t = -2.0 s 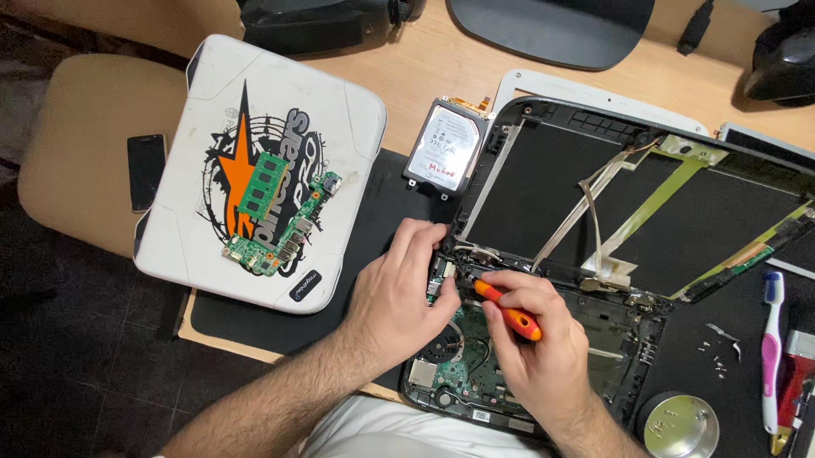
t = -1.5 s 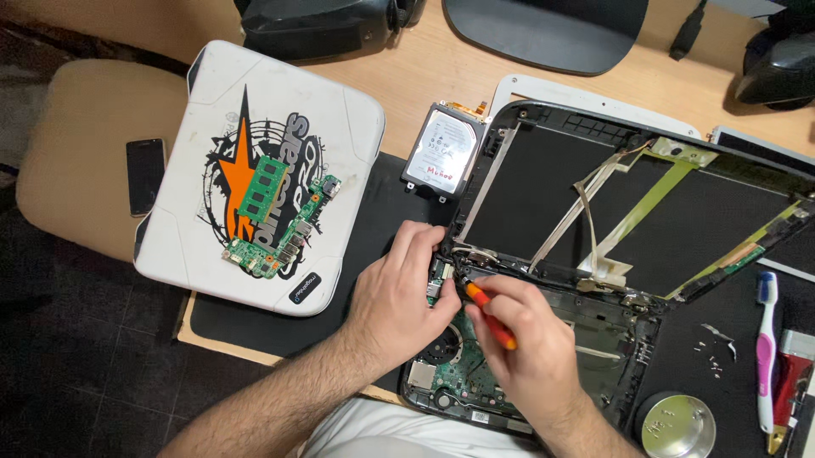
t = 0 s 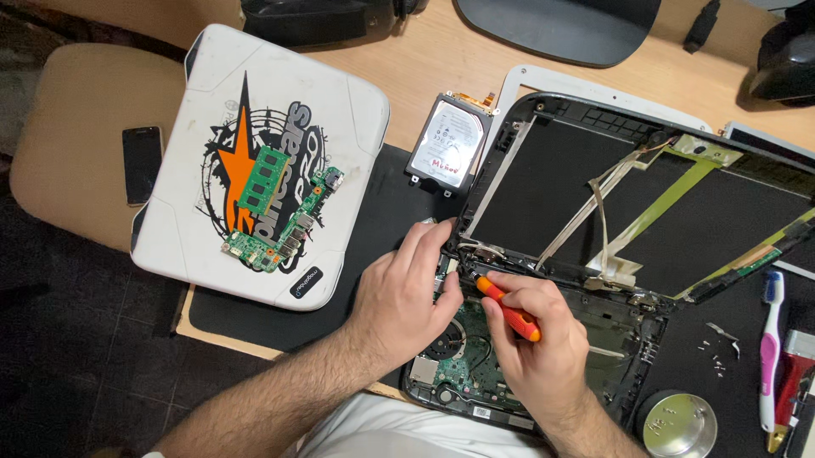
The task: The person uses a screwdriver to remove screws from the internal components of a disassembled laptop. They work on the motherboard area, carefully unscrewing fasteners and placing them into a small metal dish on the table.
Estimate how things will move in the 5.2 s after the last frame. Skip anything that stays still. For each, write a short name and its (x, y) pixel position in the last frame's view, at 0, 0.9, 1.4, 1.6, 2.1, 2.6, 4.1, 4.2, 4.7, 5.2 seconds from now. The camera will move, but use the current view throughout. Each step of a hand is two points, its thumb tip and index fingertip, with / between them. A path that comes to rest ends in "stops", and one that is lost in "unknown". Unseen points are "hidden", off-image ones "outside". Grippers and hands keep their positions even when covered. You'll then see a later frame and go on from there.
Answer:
red and orange screwdriver: (504, 307) (497, 304) (498, 307) (505, 313) (517, 326) (526, 331) outside outside outside (627, 436)
left hand: (451, 274)/(451, 224) (451, 274)/(450, 224) (451, 273)/(448, 224) (454, 268)/(449, 226) (454, 261)/(450, 228) (453, 261)/(449, 225) outside outside (453, 437)/(434, 429) (475, 409)/(452, 412)
right hand: (485, 304)/(509, 302) (480, 307)/(498, 304) (480, 308)/(502, 302) (486, 312)/(509, 307) (497, 321)/(520, 323) (506, 324)/(532, 326) outside outside outside/(623, 441) (604, 436)/(605, 439)

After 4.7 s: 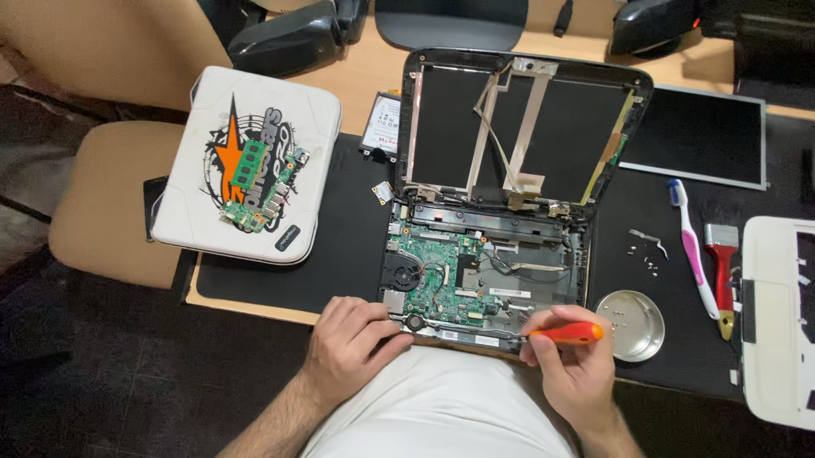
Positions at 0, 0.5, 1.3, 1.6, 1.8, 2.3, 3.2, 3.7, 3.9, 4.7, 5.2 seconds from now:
red and orange screwdriver: (558, 335) (552, 301) (485, 252) (484, 253) (485, 255) (477, 259) stops
left hand: (414, 336)/(396, 329) (423, 298)/(404, 301) (464, 238)/(461, 231) (464, 233)/(463, 228) (461, 237)/(454, 228) (456, 246)/(445, 234) (454, 251)/(437, 241) stops
right hand: (542, 338)/(558, 317) (537, 309)/(534, 306) (484, 257)/(477, 243) (479, 247)/(471, 236) (484, 253)/(473, 243) (475, 258)/(473, 246) (466, 247)/(468, 243) (468, 249)/(466, 241) (466, 251)/(467, 241) (471, 243)/(466, 238) (471, 245)/(466, 241)

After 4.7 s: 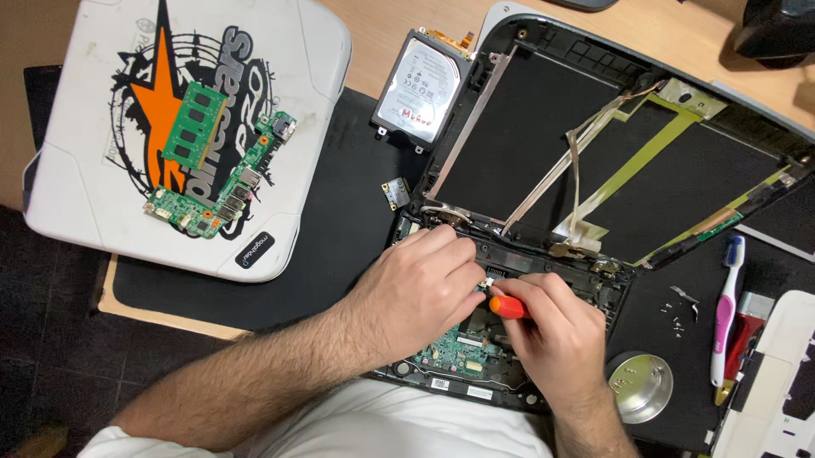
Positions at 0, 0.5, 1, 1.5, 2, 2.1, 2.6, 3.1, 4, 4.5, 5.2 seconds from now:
red and orange screwdriver: (506, 305) (506, 307) (506, 307) (502, 299) (556, 302) (575, 300) (542, 296) (595, 312) (566, 300) (560, 306) (557, 307)
left hand: (481, 294)/(465, 287) (481, 291)/(463, 288) (484, 292)/(464, 287) (481, 284)/(463, 289) (487, 289)/(471, 288) (486, 274)/(469, 293) (492, 285)/(487, 290) (494, 282)/(485, 272) (487, 281)/(472, 280) (485, 278)/(473, 279) (491, 283)/(474, 279)
right hand: (505, 290)/(500, 283) (504, 293)/(499, 288) (502, 293)/(498, 287) (504, 292)/(499, 285) (534, 288)/(531, 287) (551, 284)/(542, 289) (525, 290)/(526, 286) (576, 304)/(550, 292) (539, 290)/(560, 289) (532, 297)/(557, 294) (530, 299)/(553, 297)

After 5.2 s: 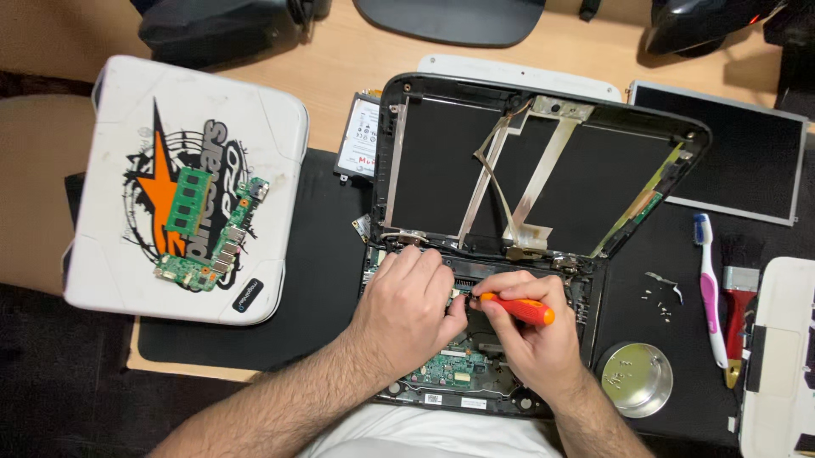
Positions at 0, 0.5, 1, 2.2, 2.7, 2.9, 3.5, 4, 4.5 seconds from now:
red and orange screwdriver: (514, 307) (562, 378) (566, 414) (568, 404) (564, 402) (564, 401) (559, 400) (556, 400) (553, 398)
left hand: (456, 294)/(438, 293) (398, 323)/(396, 332) (419, 376)/(434, 354) (486, 309)/(467, 319) (480, 289)/(470, 305) (468, 349)/(484, 332) (500, 375)/(485, 325) (499, 375)/(481, 316) (493, 368)/(473, 309)
right hand: (491, 304)/(509, 298) (536, 372)/(550, 364) (553, 420)/(549, 402) (546, 410)/(545, 397) (543, 406)/(543, 394) (541, 404)/(544, 394) (537, 403)/(540, 393) stops

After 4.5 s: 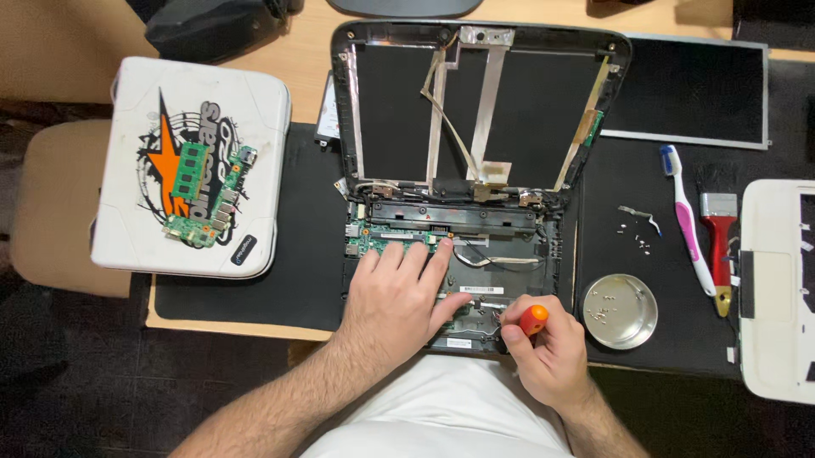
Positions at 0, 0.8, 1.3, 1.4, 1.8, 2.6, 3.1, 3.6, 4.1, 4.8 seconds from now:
left hand: (470, 296)/(446, 241) (477, 293)/(455, 244) (484, 302)/(459, 243) (487, 301)/(460, 246) (479, 291)/(456, 238) (353, 280)/(350, 283) (350, 285)/(357, 275) (381, 299)/(379, 279) (386, 298)/(383, 275) (406, 288)/(406, 271)

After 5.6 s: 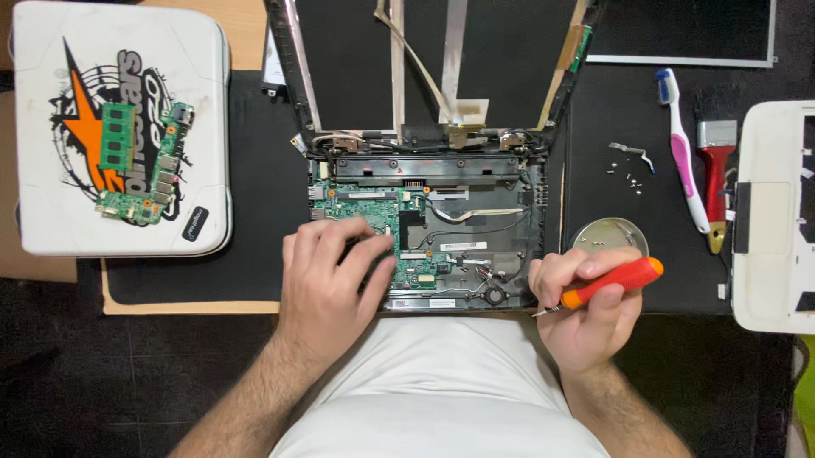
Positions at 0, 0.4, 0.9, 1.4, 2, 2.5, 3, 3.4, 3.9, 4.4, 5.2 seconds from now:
red and orange screwdriver: (606, 285) (622, 320) (585, 314) (532, 249) (529, 251) (499, 250) (494, 252) (495, 255) stops
left hand: (392, 255)/(391, 241) (446, 307)/(417, 304) (460, 294)/(448, 273) (463, 292)/(446, 257) (443, 287)/(430, 263) (439, 282)/(433, 277) (431, 272)/(420, 274) (438, 278)/(414, 279) (432, 274)/(420, 277) stops
right hand: (627, 287)/(588, 273) (624, 327)/(609, 302) (559, 318)/(560, 315) (504, 250)/(530, 230) (502, 257)/(520, 241) (464, 253)/(488, 241) (462, 255)/(486, 243) (460, 263)/(491, 240) (456, 256)/(485, 247) (462, 254)/(489, 248) (460, 260)/(486, 252)

